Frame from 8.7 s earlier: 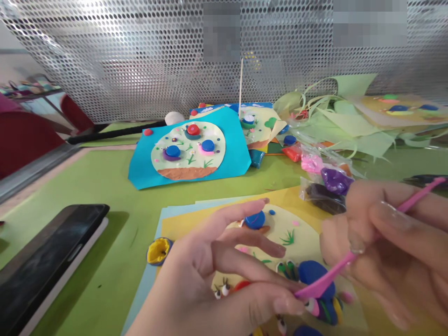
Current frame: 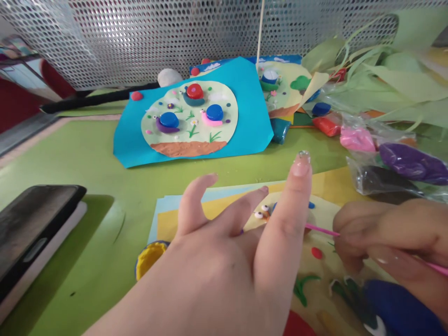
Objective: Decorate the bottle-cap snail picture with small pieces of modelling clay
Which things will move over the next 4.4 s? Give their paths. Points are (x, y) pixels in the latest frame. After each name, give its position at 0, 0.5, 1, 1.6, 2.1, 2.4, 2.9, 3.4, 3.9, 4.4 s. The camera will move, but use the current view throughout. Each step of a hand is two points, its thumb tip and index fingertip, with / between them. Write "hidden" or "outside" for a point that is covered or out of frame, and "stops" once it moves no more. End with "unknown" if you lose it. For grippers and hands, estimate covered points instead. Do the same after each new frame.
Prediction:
pink plastic clay sculpting tool: hidden hidden (397, 182) (406, 173) hidden outside outside hidden hidden hidden

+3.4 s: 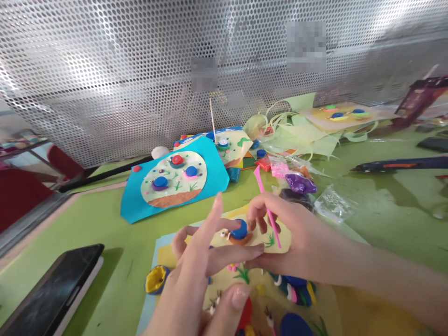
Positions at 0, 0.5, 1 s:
pink plastic clay sculpting tool: (268, 208) (264, 205) (268, 196)
left hand: (244, 271)/(219, 203) (246, 274)/(222, 206) (224, 262)/(205, 203)
right hand: (247, 262)/(255, 233) (244, 264)/(251, 221) (244, 261)/(247, 212)

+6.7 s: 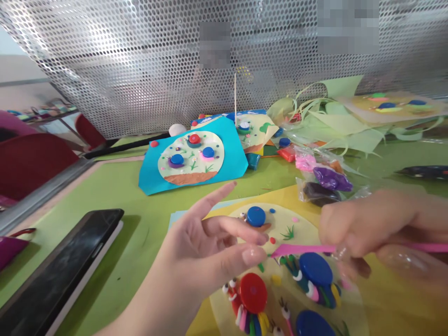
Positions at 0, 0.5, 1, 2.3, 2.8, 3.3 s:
left hand: (264, 241)/(238, 184) (234, 210)/(222, 185) (252, 222)/(223, 178) (252, 220)/(220, 182) (239, 205)/(218, 188) (243, 201)/(227, 184)

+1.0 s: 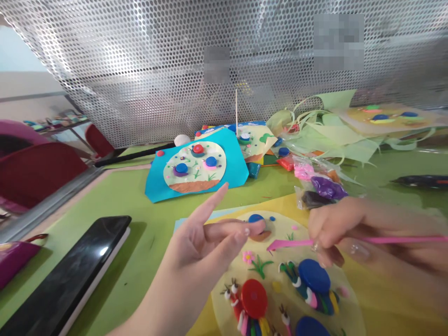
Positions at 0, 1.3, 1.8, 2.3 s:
left hand: (250, 228)/(225, 188) (250, 227)/(222, 192) (239, 214)/(220, 197) (242, 210)/(229, 194)
right hand: (348, 244)/(325, 253) (338, 240)/(325, 257) unknown

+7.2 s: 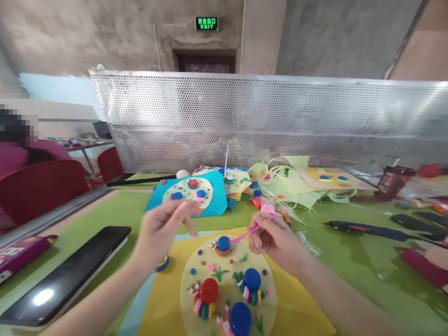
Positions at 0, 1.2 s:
pink plastic clay sculpting tool: (256, 228) (245, 237)
left hand: (190, 205)/(194, 199) (216, 248)/(213, 218)
right hand: (255, 215)/(246, 223) (244, 223)/(246, 241)

